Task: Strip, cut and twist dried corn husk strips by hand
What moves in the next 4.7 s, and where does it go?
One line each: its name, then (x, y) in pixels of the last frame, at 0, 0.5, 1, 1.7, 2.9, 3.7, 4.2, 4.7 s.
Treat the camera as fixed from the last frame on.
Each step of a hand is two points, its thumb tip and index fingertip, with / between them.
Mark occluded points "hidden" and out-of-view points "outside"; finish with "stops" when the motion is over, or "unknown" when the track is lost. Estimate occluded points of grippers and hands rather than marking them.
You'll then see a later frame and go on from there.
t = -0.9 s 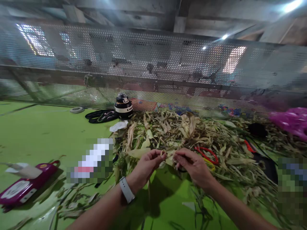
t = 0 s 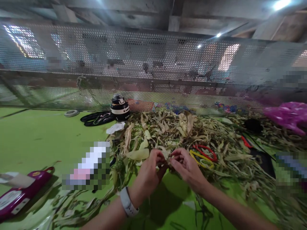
pale dried corn husk strip: (167, 159) (168, 158) (173, 167) (169, 162) (162, 154) (163, 154) (170, 161) (168, 164)
left hand: (165, 166)/(165, 159) (170, 169)/(172, 166) (178, 183)/(180, 187) (174, 163)/(171, 172) (164, 154)/(165, 157) (165, 154)/(166, 153) (177, 169)/(178, 171) (178, 176)/(171, 185)
right hand: (170, 160)/(171, 157) (170, 162)/(172, 163) (171, 159)/(174, 159) (174, 153)/(178, 167) (177, 155)/(179, 158) (163, 182)/(168, 188) (173, 156)/(179, 168) (170, 165)/(169, 166)

